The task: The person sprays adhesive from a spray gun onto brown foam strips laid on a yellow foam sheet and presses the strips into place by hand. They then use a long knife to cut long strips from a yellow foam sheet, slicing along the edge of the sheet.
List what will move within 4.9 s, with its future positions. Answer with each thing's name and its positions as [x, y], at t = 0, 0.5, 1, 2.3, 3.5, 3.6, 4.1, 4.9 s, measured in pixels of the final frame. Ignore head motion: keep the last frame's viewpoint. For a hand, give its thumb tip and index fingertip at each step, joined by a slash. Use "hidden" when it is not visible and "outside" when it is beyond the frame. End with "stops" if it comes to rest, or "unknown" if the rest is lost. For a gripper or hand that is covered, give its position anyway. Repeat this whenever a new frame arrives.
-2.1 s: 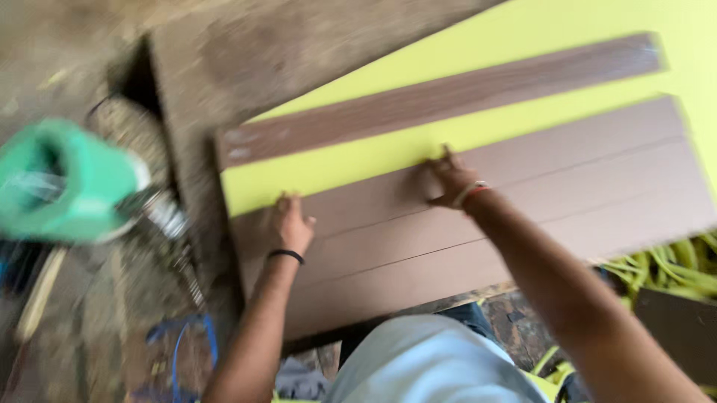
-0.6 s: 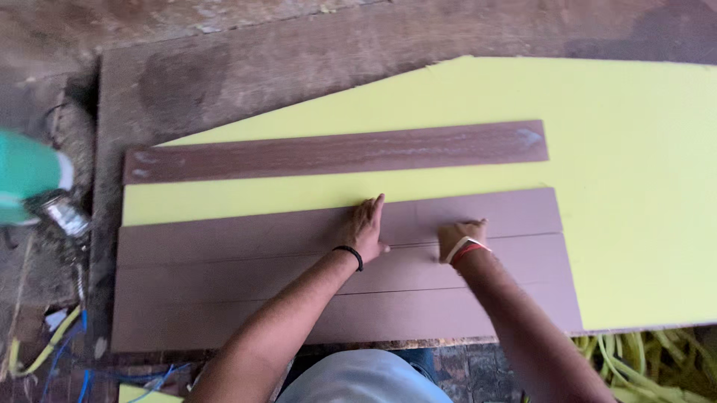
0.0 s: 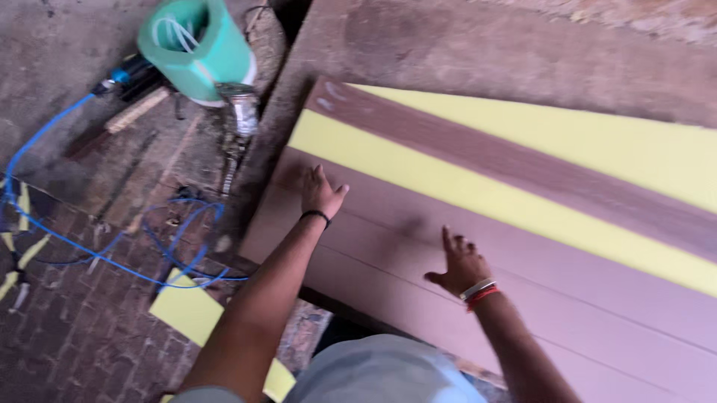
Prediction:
long brown strip: [527, 170] [527, 170] [524, 180] [511, 179] [490, 213] [489, 211] [508, 221] [491, 212]
left hand: [350, 184]/[317, 158] [312, 183]/[307, 160] [317, 110]/[325, 101] [286, 119]/[278, 120] [305, 145]/[302, 142] [305, 146]/[302, 142] [301, 143]/[298, 129] [466, 235]/[490, 184]
right hand: [423, 276]/[445, 225] [387, 257]/[422, 227] [387, 264]/[420, 236] [538, 204]/[582, 156] [496, 244]/[516, 193] [494, 241]/[512, 193] [491, 242]/[507, 187] outside

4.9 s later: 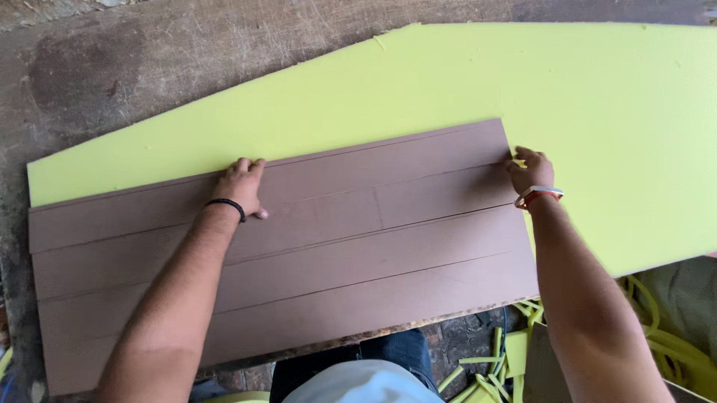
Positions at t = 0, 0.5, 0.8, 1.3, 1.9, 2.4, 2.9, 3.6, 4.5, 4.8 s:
long brown strip: [274, 185] [286, 182] [285, 183] [282, 182] [282, 184] [283, 180] [277, 168] stops
left hand: [265, 217]/[260, 160] [263, 217]/[256, 162] [261, 217]/[257, 164] [262, 217]/[256, 163] [258, 218]/[254, 165] [260, 216]/[259, 161] [277, 220]/[258, 169] [227, 231]/[199, 204] [66, 382]/[113, 347] outside
right hand: [505, 162]/[517, 145] [499, 155]/[501, 145] [499, 154]/[501, 145] [501, 150]/[501, 144] [499, 150]/[499, 149] [440, 156]/[459, 140] [375, 176]/[378, 155] [315, 213]/[328, 173] [156, 379]/[111, 329] outside

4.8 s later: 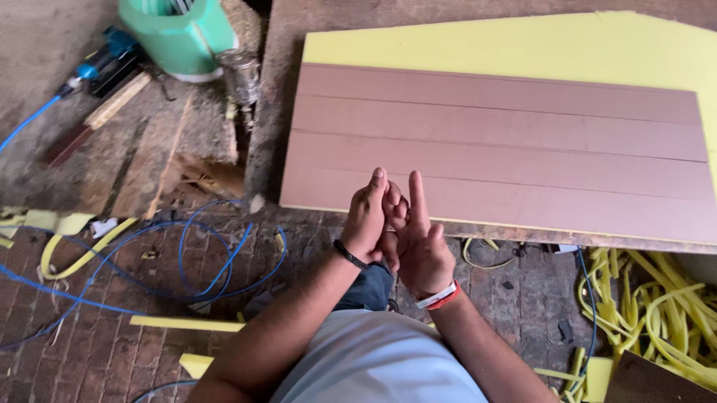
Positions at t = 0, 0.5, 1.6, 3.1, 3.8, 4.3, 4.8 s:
long knife blade: [130, 170] [130, 170] [142, 153] [674, 334] outside [686, 120] [684, 110]
left hand: [375, 170]/[392, 200] [230, 159]/[261, 176] [157, 179]/[155, 175] [510, 259]/[517, 249] [648, 190]/[638, 155] [645, 179]/[633, 144] [644, 175]/[633, 142]
right hand: [449, 227]/[413, 176] [272, 203]/[280, 155] [243, 185]/[241, 185] [625, 371]/[614, 364] [710, 233]/outside [664, 169]/[673, 147] [669, 162]/[680, 140]

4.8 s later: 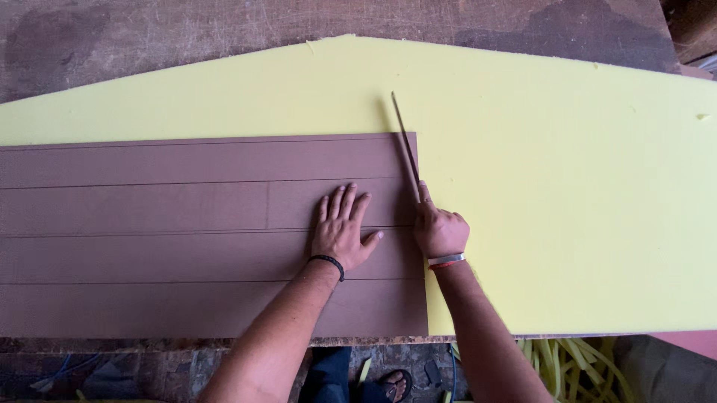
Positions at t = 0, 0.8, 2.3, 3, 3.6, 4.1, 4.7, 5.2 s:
long knife blade: [407, 151] [417, 157] [456, 389] [109, 177] outside [39, 148] [242, 141] [427, 131]
left hand: [378, 234]/[364, 193] [377, 234]/[364, 192] [348, 271]/[339, 235] [66, 196]/[27, 181] [37, 166]/[23, 159] [30, 166]/[17, 158] [262, 192]/[231, 175] [307, 213]/[262, 195]
right hand: [421, 209]/[423, 183] [422, 222]/[423, 190] outside [160, 201]/[147, 185] [55, 136]/[19, 128] [105, 148]/[77, 143] [290, 139]/[257, 133] [471, 128]/[435, 127]

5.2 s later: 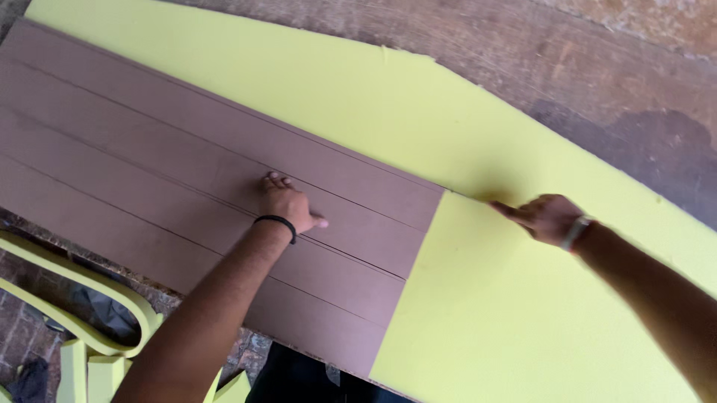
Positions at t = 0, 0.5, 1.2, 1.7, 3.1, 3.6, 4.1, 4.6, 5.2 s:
large yellow foam sheet: [504, 168] [504, 168] [535, 245] [548, 133] [504, 194] stops
long knife blade: [476, 199] [611, 226] [529, 326] [506, 210] outside [60, 185] [417, 309] [472, 301] [90, 142]
left hand: [324, 226]/[290, 187] [322, 224]/[288, 181] [326, 226]/[295, 187] [280, 272]/[270, 242] [128, 223]/[95, 201] [127, 222]/[91, 193] [127, 213]/[116, 210] [159, 210]/[157, 191] [72, 147]/[53, 127]
right hand: [521, 218]/[487, 201] [608, 276]/[619, 255] [481, 360]/[477, 359] [462, 255]/[462, 255] [9, 139]/outside [115, 197]/[52, 189] [468, 335]/[431, 319] [521, 368]/[517, 331] [143, 176]/[126, 151]

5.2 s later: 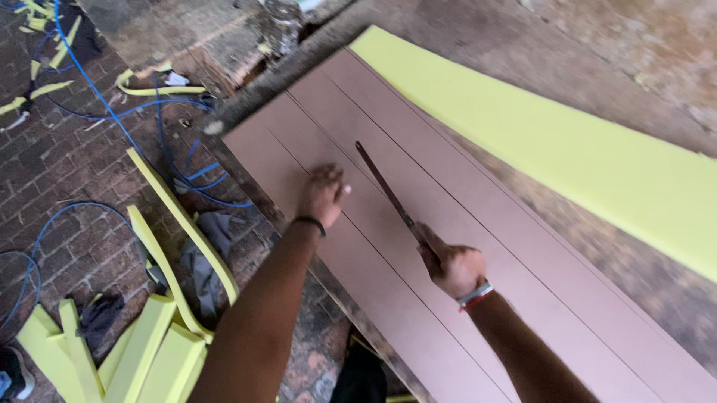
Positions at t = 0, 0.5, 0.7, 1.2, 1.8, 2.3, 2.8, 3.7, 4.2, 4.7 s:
long knife blade: [392, 198] [309, 112] [298, 104] [393, 209] outside outside [423, 161] [327, 81] [327, 81] [546, 298]
left hand: [347, 182]/[343, 159] [347, 195]/[349, 182] [345, 194]/[346, 181] [337, 189]/[340, 174] [437, 264]/[402, 249] [421, 260]/[408, 236] [372, 157]/[365, 133] [362, 170]/[362, 154] [359, 169]/[360, 152] [349, 162]/[352, 153]
right hand: [422, 248]/[422, 221] [341, 141]/[326, 119] [332, 137]/[315, 112] [427, 241]/[410, 215] outside outside [454, 206]/[458, 188] [360, 115]/[343, 93] [356, 113]/[338, 90] [588, 346]/[560, 315]

